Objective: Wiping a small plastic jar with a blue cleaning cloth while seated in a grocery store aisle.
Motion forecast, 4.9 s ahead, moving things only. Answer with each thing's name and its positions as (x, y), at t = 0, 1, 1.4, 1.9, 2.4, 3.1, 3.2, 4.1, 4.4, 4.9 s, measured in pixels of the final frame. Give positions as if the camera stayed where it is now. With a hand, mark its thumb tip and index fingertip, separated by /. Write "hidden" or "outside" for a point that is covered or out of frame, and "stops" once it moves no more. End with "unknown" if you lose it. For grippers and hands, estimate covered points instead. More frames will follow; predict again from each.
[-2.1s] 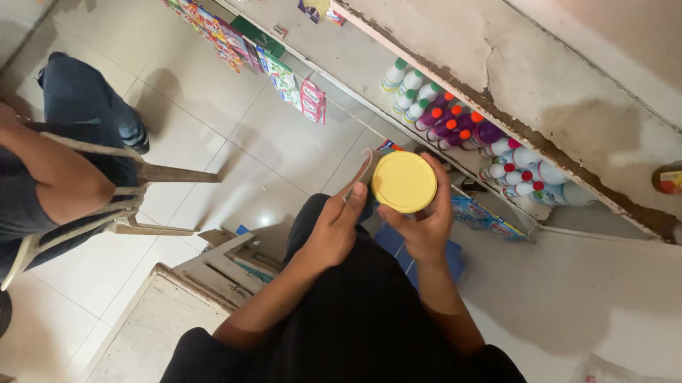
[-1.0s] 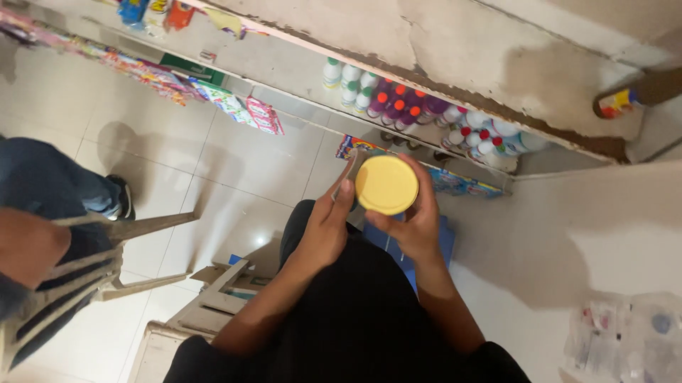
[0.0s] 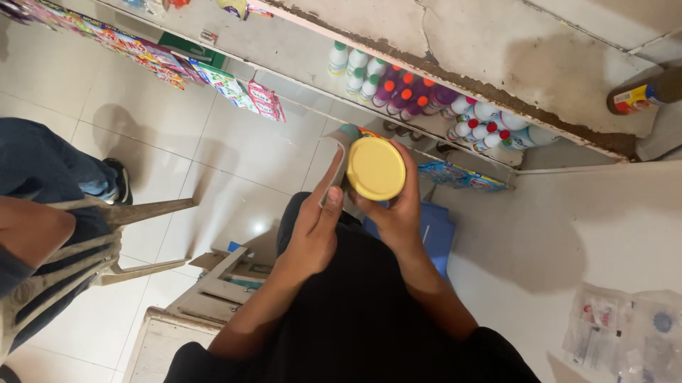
small plastic jar with yellow lid: (376, 169) (388, 154) (402, 146) (385, 136) (364, 147) (368, 158) (372, 153) (374, 152) (382, 157) (400, 158)
blue cleaning cloth: (336, 168) (357, 157) (367, 147) (349, 141) (330, 128) (344, 123) (345, 126) (344, 137) (349, 141) (363, 149)
left hand: (338, 188)/(342, 150) (357, 173)/(356, 131) (365, 166)/(365, 120) (342, 165)/(347, 121) (324, 154)/(332, 110) (330, 145)/(342, 106) (337, 145)/(348, 102) (361, 165)/(344, 116) (349, 152)/(358, 120) (366, 163)/(366, 122)
right hand: (348, 197)/(393, 142) (361, 189)/(400, 142) (371, 171)/(421, 130) (365, 168)/(400, 119) (353, 185)/(385, 125) (353, 191)/(380, 128) (350, 190)/(379, 135) (368, 189)/(389, 126) (361, 189)/(394, 130) (370, 183)/(416, 128)

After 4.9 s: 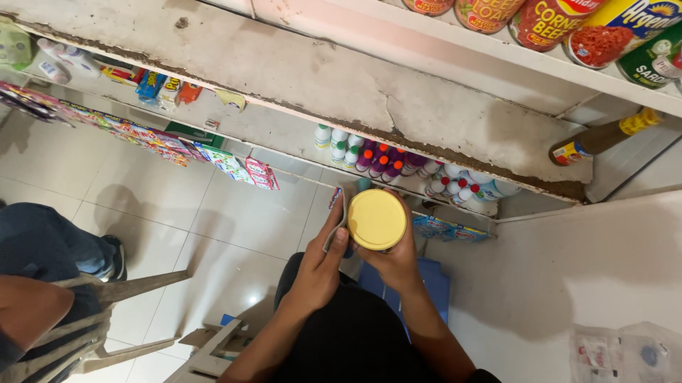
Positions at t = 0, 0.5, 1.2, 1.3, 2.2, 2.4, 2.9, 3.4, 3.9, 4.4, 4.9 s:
small plastic jar with yellow lid: (376, 220) (371, 219) (368, 220) (363, 221) (360, 229) (373, 219) (360, 228) (380, 219) (380, 223) (367, 226) (355, 234)
blue cleaning cloth: (340, 218) (335, 218) (331, 216) (329, 215) (325, 220) (333, 222) (329, 209) (347, 211) (347, 212) (332, 218) (324, 217)
left hand: (342, 231)/(342, 194) (338, 230)/(339, 196) (332, 229)/(336, 196) (329, 226)/(333, 194) (324, 229)/(329, 195) (333, 235)/(340, 198) (329, 221)/(334, 188) (353, 227)/(354, 189) (347, 227)/(351, 195) (333, 232)/(336, 200) (325, 229)/(328, 197)
right hand: (351, 245)/(389, 193) (346, 245)/(380, 193) (345, 246)/(379, 191) (345, 250)/(377, 193) (338, 259)/(369, 206) (346, 249)/(379, 209) (339, 261)/(370, 211) (354, 259)/(384, 211) (355, 254)/(386, 210) (343, 257)/(372, 208) (336, 265)/(363, 208)

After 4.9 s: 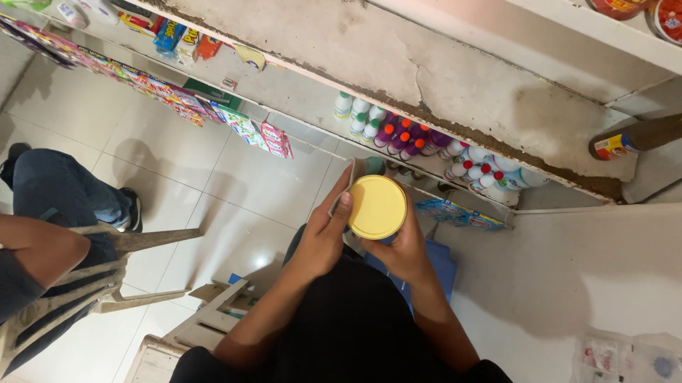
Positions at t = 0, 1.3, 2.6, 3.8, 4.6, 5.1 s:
small plastic jar with yellow lid: (376, 207) (415, 202) (403, 200) (401, 197) (390, 232) (400, 216)
blue cleaning cloth: (348, 185) (391, 187) (375, 191) (362, 209) (362, 201) (361, 212)
left hand: (349, 196)/(353, 165) (396, 199)/(401, 163) (376, 200)/(385, 166) (366, 228)/(370, 187) (355, 216)/(375, 190) (364, 223)/(374, 187)
right hand: (355, 237)/(387, 181) (383, 229)/(419, 188) (386, 233)/(418, 190) (378, 225)/(399, 197) (357, 270)/(394, 203) (365, 248)/(397, 203)

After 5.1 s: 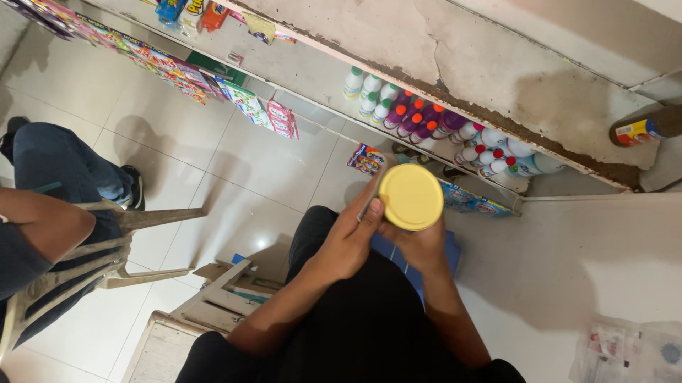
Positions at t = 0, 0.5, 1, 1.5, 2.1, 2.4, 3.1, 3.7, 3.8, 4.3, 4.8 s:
small plastic jar with yellow lid: (410, 198) (396, 209) (406, 191) (402, 190) (398, 192) (402, 194) (406, 188) (389, 195) (392, 195) (387, 201) (410, 186)
blue cleaning cloth: (375, 189) (368, 180) (369, 183) (367, 184) (363, 188) (365, 187) (363, 186) (355, 180) (358, 181) (359, 175) (371, 181)
left hand: (379, 200)/(389, 163) (364, 196)/(380, 166) (368, 197)/(382, 167) (371, 202)/(379, 166) (368, 199)/(376, 167) (370, 200)/(378, 169) (364, 197)/(375, 167) (356, 190)/(366, 158) (360, 194)/(370, 159) (360, 189)/(365, 152) (377, 197)/(380, 150)
right hand: (374, 229)/(408, 185) (366, 247)/(392, 193) (370, 223)/(402, 182) (374, 228)/(406, 179) (371, 230)/(407, 178) (379, 224)/(412, 175) (384, 219)/(405, 180) (367, 228)/(392, 177) (367, 230)/(393, 175) (350, 248)/(396, 180) (373, 214)/(418, 171)

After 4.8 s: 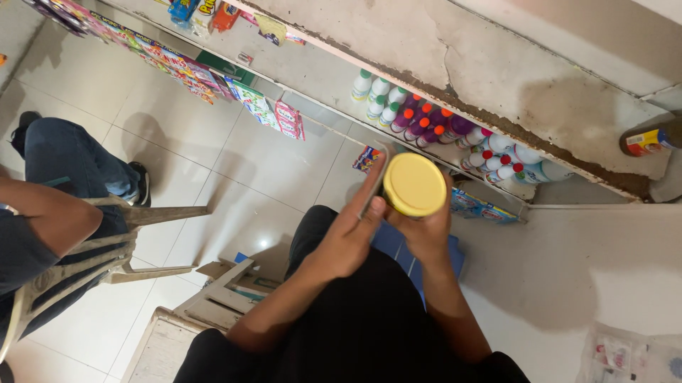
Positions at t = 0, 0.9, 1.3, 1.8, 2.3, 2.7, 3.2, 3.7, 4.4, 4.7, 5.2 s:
small plastic jar with yellow lid: (415, 185) (405, 200) (393, 201) (390, 199) (408, 200) (405, 200) (404, 201) (401, 198) (398, 185) (398, 191) (403, 204)
blue cleaning cloth: (376, 179) (375, 181) (369, 173) (362, 174) (379, 176) (372, 181) (373, 181) (368, 183) (366, 172) (367, 173) (380, 169)
left hand: (382, 194)/(386, 148) (378, 199)/(383, 154) (363, 188)/(376, 151) (360, 188)/(367, 146) (380, 196)/(383, 149) (374, 194)/(384, 162) (375, 192)/(385, 159) (380, 201)/(378, 157) (369, 191)/(367, 143) (368, 192)/(373, 146) (379, 192)/(386, 152)
right hand: (377, 213)/(423, 171) (364, 225)/(414, 173) (363, 236)/(399, 180) (368, 232)/(397, 181) (369, 222)/(421, 180) (367, 222)/(420, 176) (365, 226)/(417, 178) (366, 222)/(413, 177) (374, 221)/(413, 173) (371, 224)/(412, 174) (370, 232)/(413, 166)

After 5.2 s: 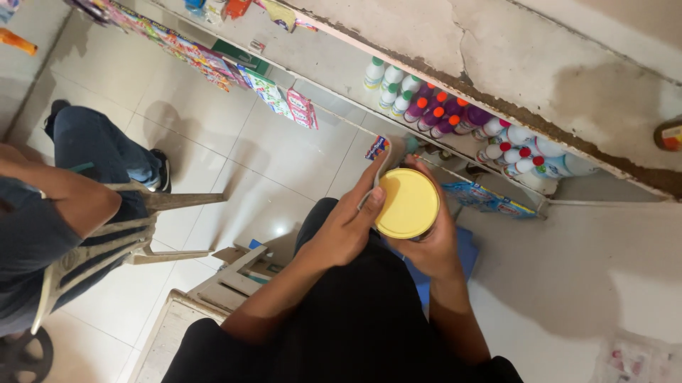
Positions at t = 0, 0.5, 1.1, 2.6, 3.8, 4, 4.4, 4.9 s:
small plastic jar with yellow lid: (406, 203) (428, 195) (414, 195) (424, 184) (412, 195) (412, 193) (408, 195) (404, 203)
blue cleaning cloth: (382, 167) (402, 176) (388, 171) (375, 199) (383, 166) (381, 174) stops
left hand: (379, 191)/(389, 149) (411, 194)/(411, 144) (389, 189)/(396, 142) (353, 178)/(383, 170) (360, 168)/(384, 164) (383, 186)/(397, 158) stops
right hand: (372, 230)/(418, 163) (384, 221)/(447, 171) (377, 222)/(436, 164) (395, 199)/(461, 164) (383, 215)/(437, 163) (375, 211)/(428, 161) (374, 214)/(423, 163) (372, 226)/(428, 169)

